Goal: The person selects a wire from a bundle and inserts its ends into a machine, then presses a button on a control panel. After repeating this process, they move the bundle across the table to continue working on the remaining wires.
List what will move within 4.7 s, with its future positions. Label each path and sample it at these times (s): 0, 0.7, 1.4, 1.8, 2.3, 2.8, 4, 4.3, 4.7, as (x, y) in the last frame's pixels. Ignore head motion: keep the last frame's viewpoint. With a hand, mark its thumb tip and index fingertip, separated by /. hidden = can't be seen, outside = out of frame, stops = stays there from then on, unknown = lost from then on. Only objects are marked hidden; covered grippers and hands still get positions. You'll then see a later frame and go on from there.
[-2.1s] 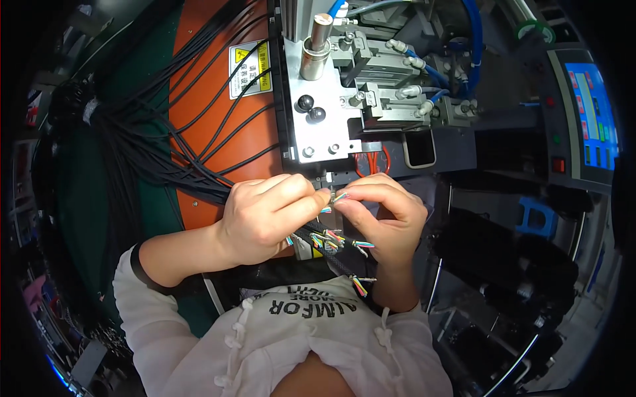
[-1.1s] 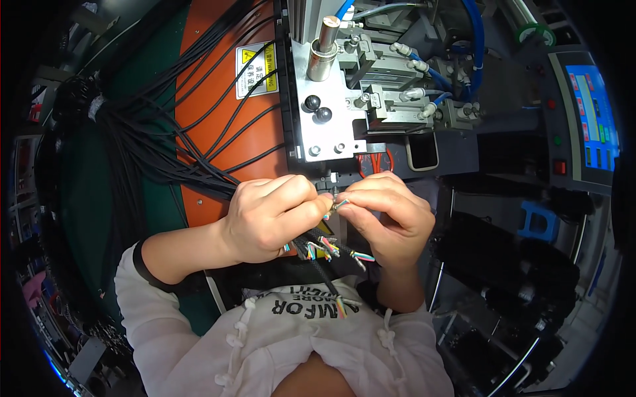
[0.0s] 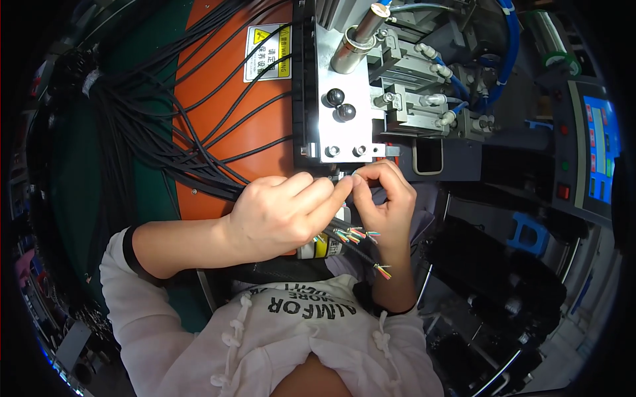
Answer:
bundle of black cables: (199, 177) (199, 176) (200, 177) (230, 171) (242, 98) (235, 61) (179, 163) (193, 163) (193, 164)
black cable with colored wire ends: (352, 179) (342, 179) (343, 178) (363, 158) hidden hidden (274, 154) stops
left hand: (314, 206)/(343, 183) (313, 203)/(333, 183) (314, 203)/(325, 187) (338, 198)/(337, 188) (375, 159)/(371, 149) (398, 146)/(397, 126) (310, 200)/(331, 173) (324, 209)/(332, 192) (326, 196)/(331, 184)
right hand: (355, 177)/(360, 180) (354, 178)/(359, 182) (351, 179)/(358, 181) (366, 171)/(369, 167) (389, 146)/(393, 135) (413, 148)/(422, 125) (342, 197)/(349, 188) (343, 218)/(350, 199) (341, 194)/(350, 184)

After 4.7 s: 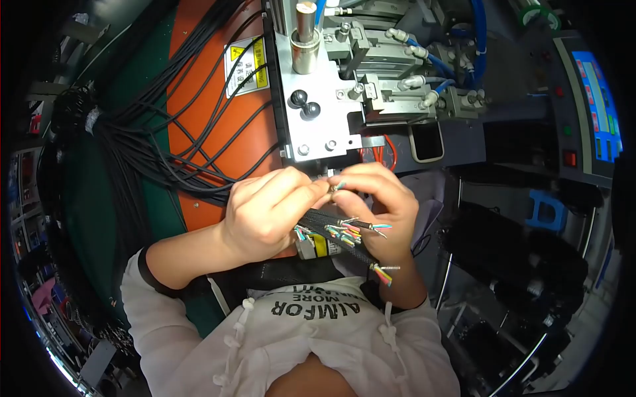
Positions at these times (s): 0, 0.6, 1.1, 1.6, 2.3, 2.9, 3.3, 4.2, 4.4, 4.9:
bundle of black cables: (189, 181) (191, 181) (197, 186) (199, 196) (200, 194) (200, 195) (199, 195) (197, 187) (196, 185) (190, 186)
black cable with colored wire ends: (334, 188) (329, 194) (340, 186) (329, 175) (330, 177) (334, 174) (330, 174) (254, 147) stops
black cable with colored wire ends: hidden hidden hidden hidden hidden hidden hidden (346, 207) (339, 200) (329, 192)
left hand: (319, 195)/(320, 183) (318, 200)/(319, 185) (317, 210)/(326, 184) (304, 213)/(328, 180) (308, 208)/(328, 180) (310, 198)/(318, 183) (301, 197)/(323, 175) (326, 211)/(332, 197) (321, 209)/(321, 195) (317, 203)/(317, 189)
right hand: (333, 191)/(339, 181) (329, 195)/(337, 186) (349, 189)/(355, 184) (344, 176)/(351, 178) (346, 173)/(351, 174) (346, 172)/(352, 170) (343, 169)/(348, 169) (341, 212)/(348, 200) (341, 207)/(338, 190) (327, 195)/(333, 181)

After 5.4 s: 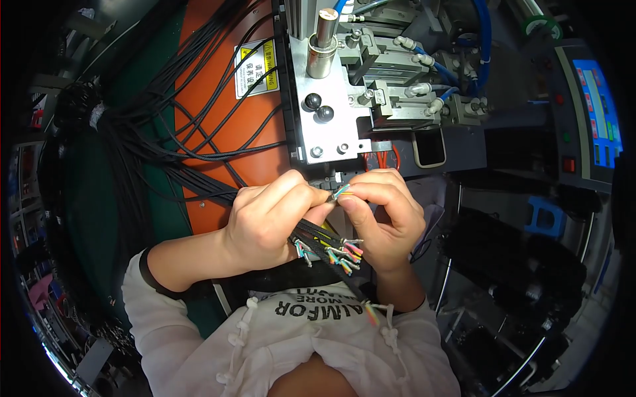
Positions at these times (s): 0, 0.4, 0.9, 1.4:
black cable with colored wire ends: (335, 196) (341, 205) (344, 179) (340, 178)
left hand: (322, 206)/(318, 196) (322, 209)/(327, 196) (310, 206)/(336, 182) (311, 199)/(331, 179)
right hand: (336, 198)/(346, 188) (348, 205)/(352, 200) (352, 177)/(358, 177) (349, 177)/(355, 179)

